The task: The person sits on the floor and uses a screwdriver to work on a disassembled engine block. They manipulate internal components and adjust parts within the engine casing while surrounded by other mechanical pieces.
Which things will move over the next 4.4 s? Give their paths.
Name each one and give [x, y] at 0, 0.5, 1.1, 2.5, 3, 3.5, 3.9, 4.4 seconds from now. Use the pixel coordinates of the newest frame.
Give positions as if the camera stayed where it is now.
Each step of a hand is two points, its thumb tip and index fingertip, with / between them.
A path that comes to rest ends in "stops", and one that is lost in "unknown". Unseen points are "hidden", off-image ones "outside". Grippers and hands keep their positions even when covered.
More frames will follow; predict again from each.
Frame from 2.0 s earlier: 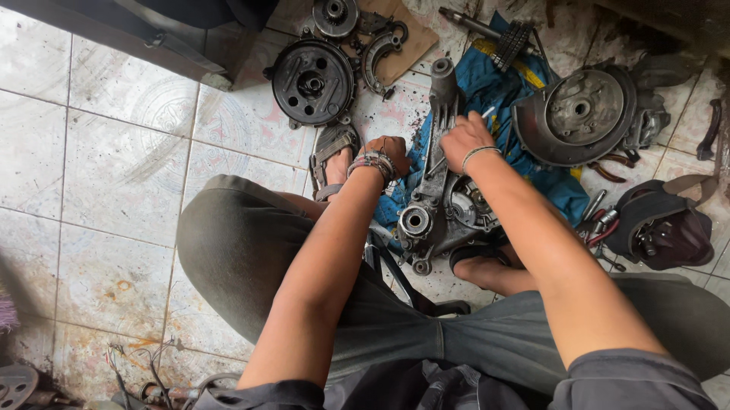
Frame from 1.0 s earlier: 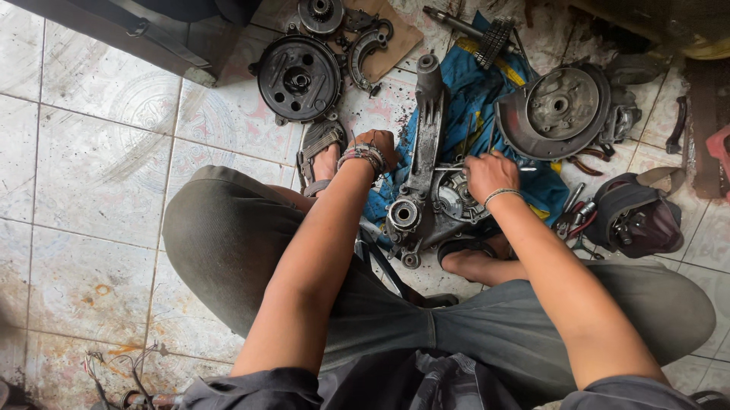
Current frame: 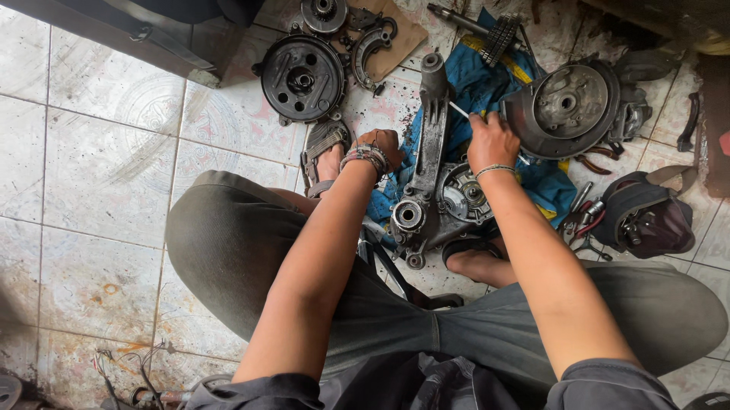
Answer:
silver metal T-handle driver: [470, 117] [474, 129] [477, 129] [443, 168] [458, 164] [447, 168] [468, 149] [455, 149]
right hand: [481, 128]/[472, 115] [480, 134]/[468, 130] [484, 136]/[474, 133] [449, 173]/[439, 170] [458, 165]/[450, 167] [450, 168]/[441, 169] [471, 152]/[464, 152] [455, 156]/[448, 160]

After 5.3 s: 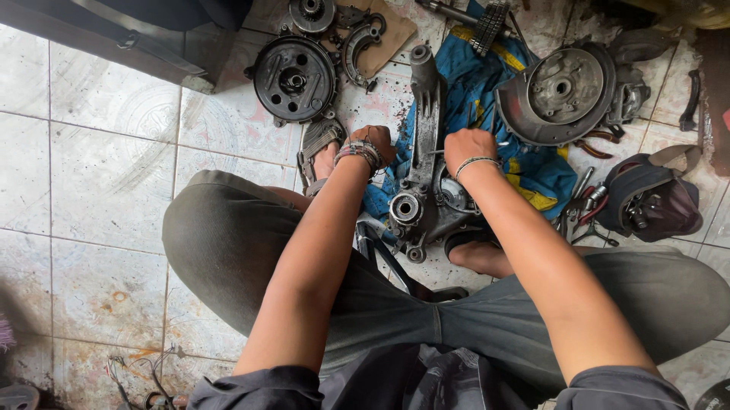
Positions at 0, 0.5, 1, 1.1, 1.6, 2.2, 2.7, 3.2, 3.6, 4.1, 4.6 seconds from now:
silver metal T-handle driver: [456, 150] [455, 161] [469, 167] [473, 162] [460, 178] [453, 148] [452, 161] [451, 171] [461, 157] [467, 182] [448, 175]
right hand: [458, 150]/[459, 156] [456, 156]/[461, 165] [471, 168]/[470, 174] [474, 162]/[470, 166] [460, 174]/[461, 178] [455, 148]/[452, 155] [453, 161]/[452, 166] [456, 170]/[455, 177] [464, 155]/[457, 163] [469, 176]/[461, 180] [455, 169]/[452, 176]

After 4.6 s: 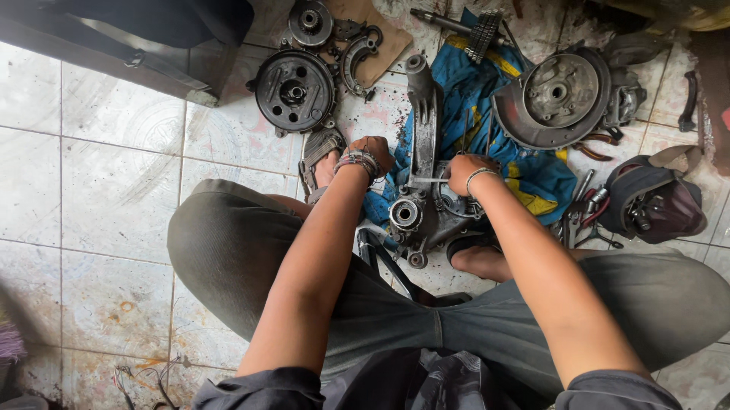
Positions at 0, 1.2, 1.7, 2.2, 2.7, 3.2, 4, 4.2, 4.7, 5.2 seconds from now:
silver metal T-handle driver: [447, 180] [461, 161] [463, 152] [468, 137] [444, 135] [430, 136] [436, 126] [434, 142] [436, 156] [437, 173]
left hand: [393, 161]/[379, 162] [393, 160]/[380, 160] [392, 162]/[378, 161] [393, 158]/[384, 155] [399, 152]/[393, 146] [405, 153]/[397, 148] [402, 151]/[392, 153] [402, 151]/[392, 153] [399, 153]/[390, 156] [398, 153]/[386, 155]
right hand: [454, 174]/[451, 181] [465, 159]/[459, 163] [461, 152]/[454, 160] [464, 135]/[455, 136] [441, 131]/[432, 121] [430, 140]/[428, 146] [444, 136]/[433, 129] [435, 154]/[432, 157] [435, 173]/[439, 179] [443, 173]/[435, 169]

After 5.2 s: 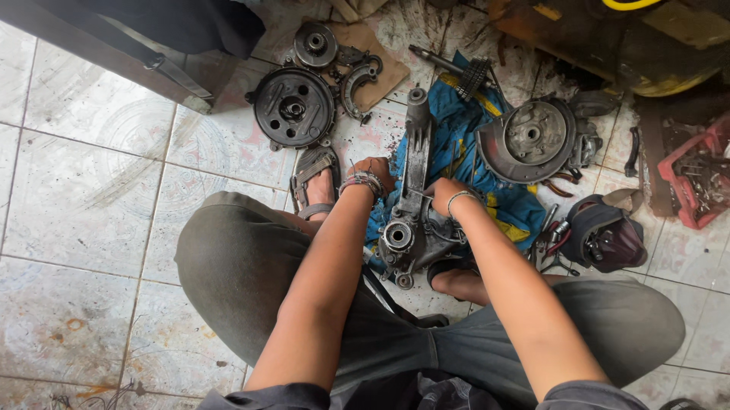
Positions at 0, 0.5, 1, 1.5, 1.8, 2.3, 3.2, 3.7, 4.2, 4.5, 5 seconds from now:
silver metal T-handle driver: [431, 198] [449, 146] [449, 147] [460, 126] [458, 122] [462, 142] [444, 125] [413, 101] [427, 100] [432, 106] [438, 145]
right hand: [437, 199]/[428, 194] [456, 145]/[450, 143] [456, 152]/[445, 145] [446, 130]/[447, 135] [447, 130]/[448, 140] [453, 141]/[454, 149] [441, 125]/[444, 134] [411, 116]/[418, 124] [415, 119]/[419, 125] [418, 118]/[421, 125] [439, 148]/[439, 153]

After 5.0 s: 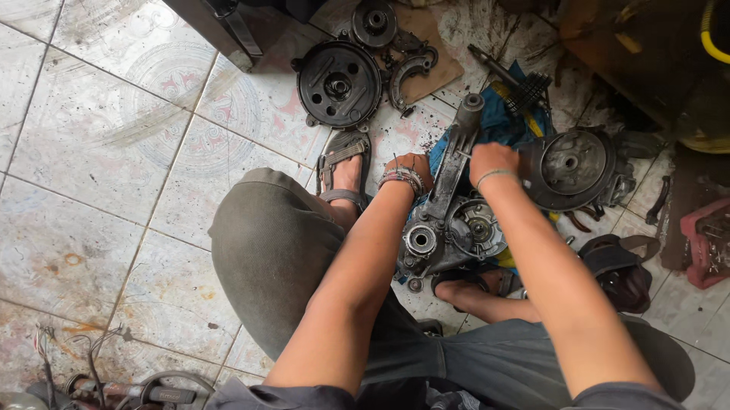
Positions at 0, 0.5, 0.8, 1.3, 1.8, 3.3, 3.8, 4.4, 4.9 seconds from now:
silver metal T-handle driver: [479, 156] [463, 172] [465, 171] [466, 184] [470, 172] [474, 164] [464, 160] [480, 148] [484, 157]
left hand: [433, 176]/[420, 174] [428, 175]/[417, 172] [428, 175]/[417, 174] [426, 177]/[414, 176] [429, 177]/[416, 173] [422, 188]/[412, 180] [438, 180]/[432, 172] stops
right hand: [481, 160]/[478, 164] [460, 177]/[459, 163] [463, 175]/[461, 161] [460, 172]/[456, 162] [468, 178]/[464, 169] [474, 171]/[474, 154] [463, 166]/[465, 149] [481, 159]/[476, 138] [487, 173]/[479, 153]

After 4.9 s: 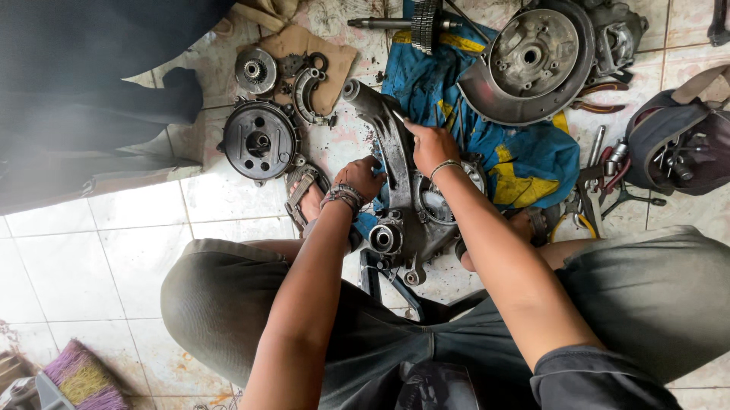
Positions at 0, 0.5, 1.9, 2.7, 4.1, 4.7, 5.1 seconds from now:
silver metal T-handle driver: [408, 125] [406, 126] [413, 122] [416, 144] [426, 202] [465, 157] [461, 125]
left hand: [383, 174]/[377, 168] [368, 131]/[353, 110] [371, 127]/[359, 101] [371, 124]/[359, 100] [377, 123]/[362, 102] [382, 120]/[365, 99] [383, 120]/[367, 102]
right hand: [420, 139]/[403, 124] [412, 129]/[394, 112] [424, 133]/[408, 116] [414, 146]/[409, 131] [431, 207]/[420, 191] [439, 166]/[425, 166] [444, 156]/[445, 161]

